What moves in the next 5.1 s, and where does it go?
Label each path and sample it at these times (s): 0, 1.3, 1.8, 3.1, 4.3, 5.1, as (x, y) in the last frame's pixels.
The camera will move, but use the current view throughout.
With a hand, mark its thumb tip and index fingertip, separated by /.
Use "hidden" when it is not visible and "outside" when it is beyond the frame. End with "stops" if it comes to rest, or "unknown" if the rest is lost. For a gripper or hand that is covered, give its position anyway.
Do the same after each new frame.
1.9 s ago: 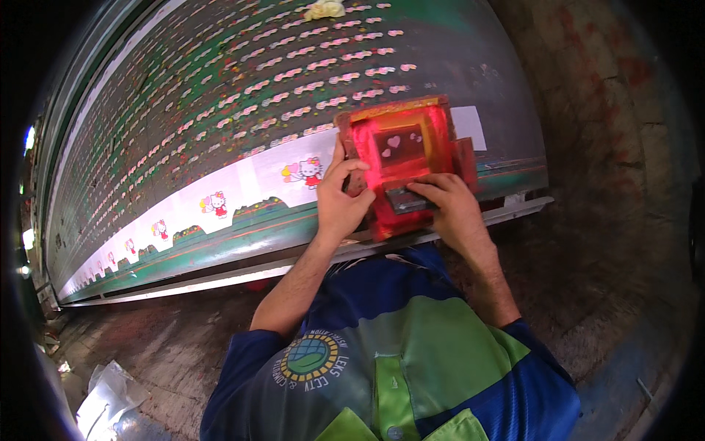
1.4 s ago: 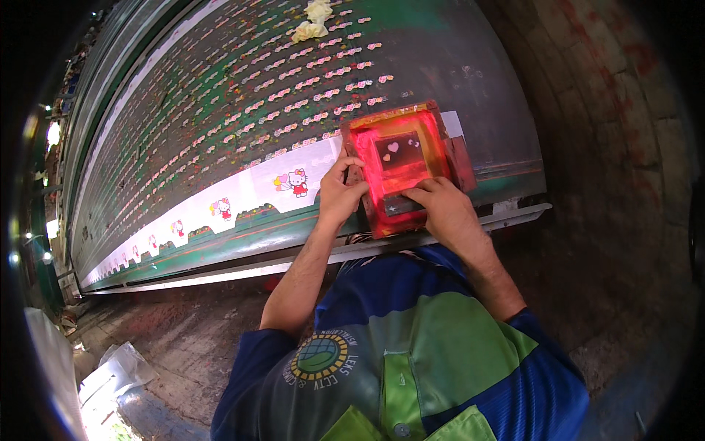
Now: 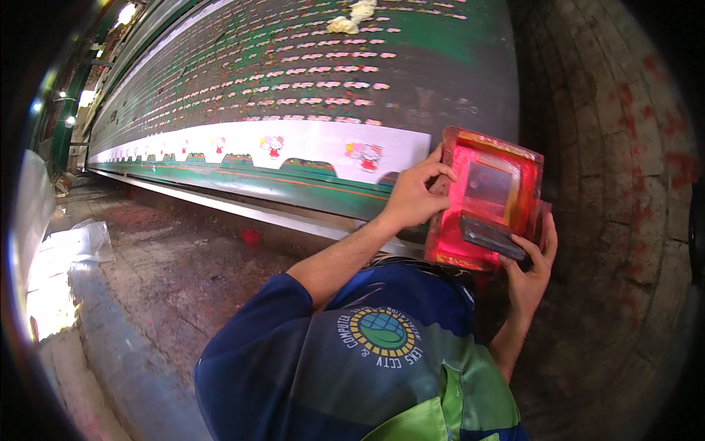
red wooden screen-printing frame: (485, 202) (587, 105) (557, 18) outside outside outside
dark squeegee: (492, 238) (599, 127) (571, 34) outside outside outside
left hand: (443, 199)/(451, 180) (566, 105)/(563, 90) (541, 17)/(536, 7) outside outside outside
right hand: (499, 258)/(512, 236) (606, 141)/(608, 133) (580, 44)/(580, 36) outside outside outside

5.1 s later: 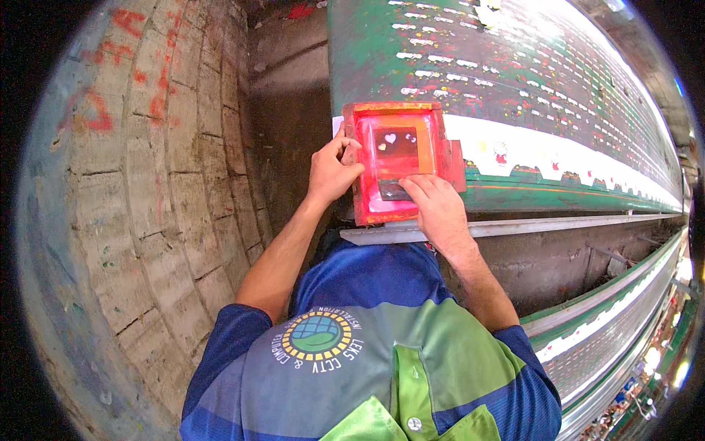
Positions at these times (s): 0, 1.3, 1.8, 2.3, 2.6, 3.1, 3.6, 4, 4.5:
red wooden screen-printing frame: (398, 162) (439, 162) (483, 164) (481, 163) (484, 168) (491, 165) (548, 169) (540, 168) (545, 172)
dark squeegee: (405, 190) (447, 192) (497, 183) (492, 197) (492, 134) (496, 195) (552, 196) (548, 197) (546, 149)
left hand: (358, 165)/(355, 148) (397, 167)/(401, 148) (449, 168)/(454, 145) (448, 168)/(451, 148) (453, 169)/(452, 152) (455, 170)/(457, 151) (527, 173)/(530, 156) (520, 173)/(523, 156) (521, 177)/(526, 158)
right hand: (420, 200)/(404, 180) (463, 204)/(451, 180) (505, 197)/(502, 179) (503, 204)/(493, 185) (503, 143)/(494, 126) (510, 205)/(499, 184) (558, 205)/(555, 188) (555, 207)/(551, 190) (553, 159)/(547, 145)

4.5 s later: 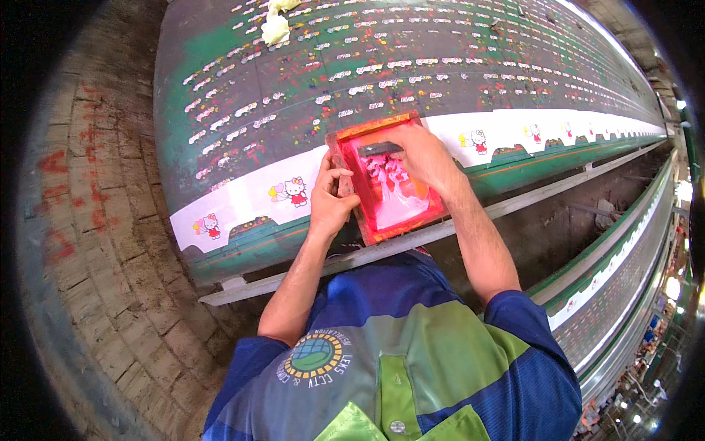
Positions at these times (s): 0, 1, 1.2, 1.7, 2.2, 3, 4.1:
red wooden screen-printing frame: (390, 176) (469, 154) (464, 154) (469, 156) (506, 147) (521, 144) (560, 138)
dark squeegee: (384, 148) (481, 180) (480, 184) (474, 148) (515, 171) (528, 121) (571, 154)
left hand: (355, 196)/(352, 174) (441, 169)/(438, 149) (437, 169)/(436, 149) (439, 168)/(439, 150) (481, 160)/(483, 144) (502, 156)/(500, 139) (549, 144)/(547, 131)
right hand: (400, 156)/(384, 141) (492, 187)/(482, 171) (491, 188)/(480, 175) (489, 155)/(475, 141) (525, 180)/(518, 163) (534, 126)/(528, 116) (576, 161)/(572, 148)

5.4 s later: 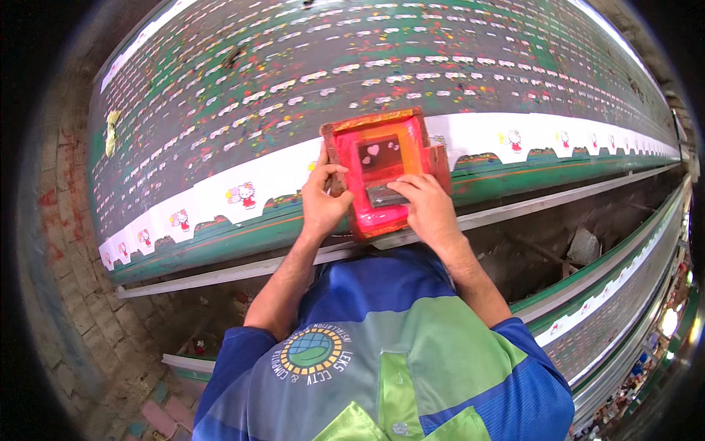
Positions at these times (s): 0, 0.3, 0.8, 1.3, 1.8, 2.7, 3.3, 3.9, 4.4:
red wooden screen-printing frame: (382, 173) (425, 159) (426, 161) (431, 161) (502, 151) (502, 151) (552, 147) (551, 148) (557, 147)
dark squeegee: (392, 195) (435, 181) (429, 129) (439, 186) (511, 175) (506, 146) (560, 170) (557, 129) (566, 168)
left hand: (345, 189)/(342, 171) (389, 172)/(388, 154) (393, 170)/(391, 154) (395, 170)/(393, 153) (477, 160)/(475, 144) (476, 158)/(474, 142) (530, 155)/(532, 141) (535, 151)/(533, 138) (537, 153)/(537, 140)
right hand: (409, 203)/(391, 185) (449, 190)/(435, 173) (439, 138)/(426, 122) (456, 194)/(439, 177) (525, 180)/(512, 166) (517, 152)/(506, 141) (567, 174)/(561, 162) (563, 134)/(557, 124) (572, 173)/(566, 161)

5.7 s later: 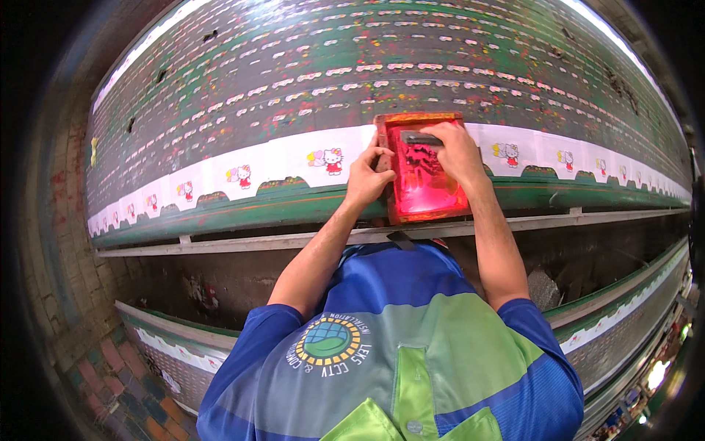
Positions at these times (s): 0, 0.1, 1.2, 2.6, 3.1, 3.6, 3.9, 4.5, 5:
red wooden screen-printing frame: (423, 168) (422, 168) (500, 165) (500, 165) (558, 167) (553, 167) (552, 167) (568, 169) (594, 171)
dark squeegee: (426, 138) (425, 157) (507, 187) (508, 184) (565, 185) (564, 188) (559, 142) (573, 187) (599, 189)
left hand: (392, 175)/(391, 156) (391, 176)/(390, 157) (467, 172)/(467, 155) (464, 171)/(465, 156) (533, 170)/(534, 157) (533, 172)/(533, 159) (532, 170)/(532, 156) (546, 174)/(547, 162) (577, 174)/(575, 164)
right hand: (435, 144)/(423, 130) (435, 164)/(423, 148) (518, 194)/(508, 179) (517, 189)/(507, 176) (571, 190)/(565, 178) (570, 190)/(563, 182) (564, 147)/(558, 137) (580, 193)/(574, 180) (603, 195)/(600, 183)

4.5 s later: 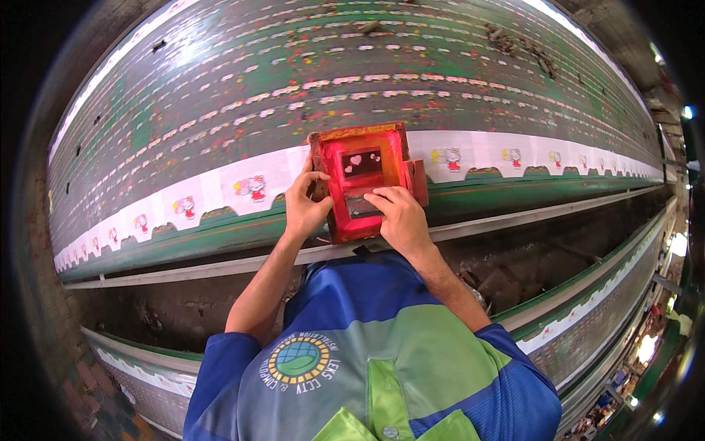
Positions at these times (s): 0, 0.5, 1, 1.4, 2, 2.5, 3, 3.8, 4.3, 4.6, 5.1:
red wooden screen-printing frame: (362, 181) (438, 171) (436, 171) (440, 172) (491, 168) (505, 166) (502, 168) (542, 165) stops
dark squeegee: (370, 205) (446, 195) (446, 179) (445, 168) (497, 191) (512, 189) (504, 142) (547, 184) (554, 182) (557, 180) (557, 169)
left hand: (328, 195)/(327, 180) (405, 181)/(402, 168) (404, 179)/(401, 165) (410, 178)/(406, 162) (463, 178)/(463, 163) (478, 174)/(475, 160) (480, 174)/(479, 159) (523, 173)/(524, 160) (529, 172)/(529, 158) stops
right hand: (387, 210)/(369, 195) (460, 201)/(448, 186) (456, 181)/(446, 170) (455, 173)/(444, 160) (508, 196)/(498, 183) (518, 195)/(512, 182) (508, 148)/(503, 137) (552, 190)/(548, 176) (558, 189)/(555, 176) (561, 186)/(558, 174) (560, 176)/(558, 166)

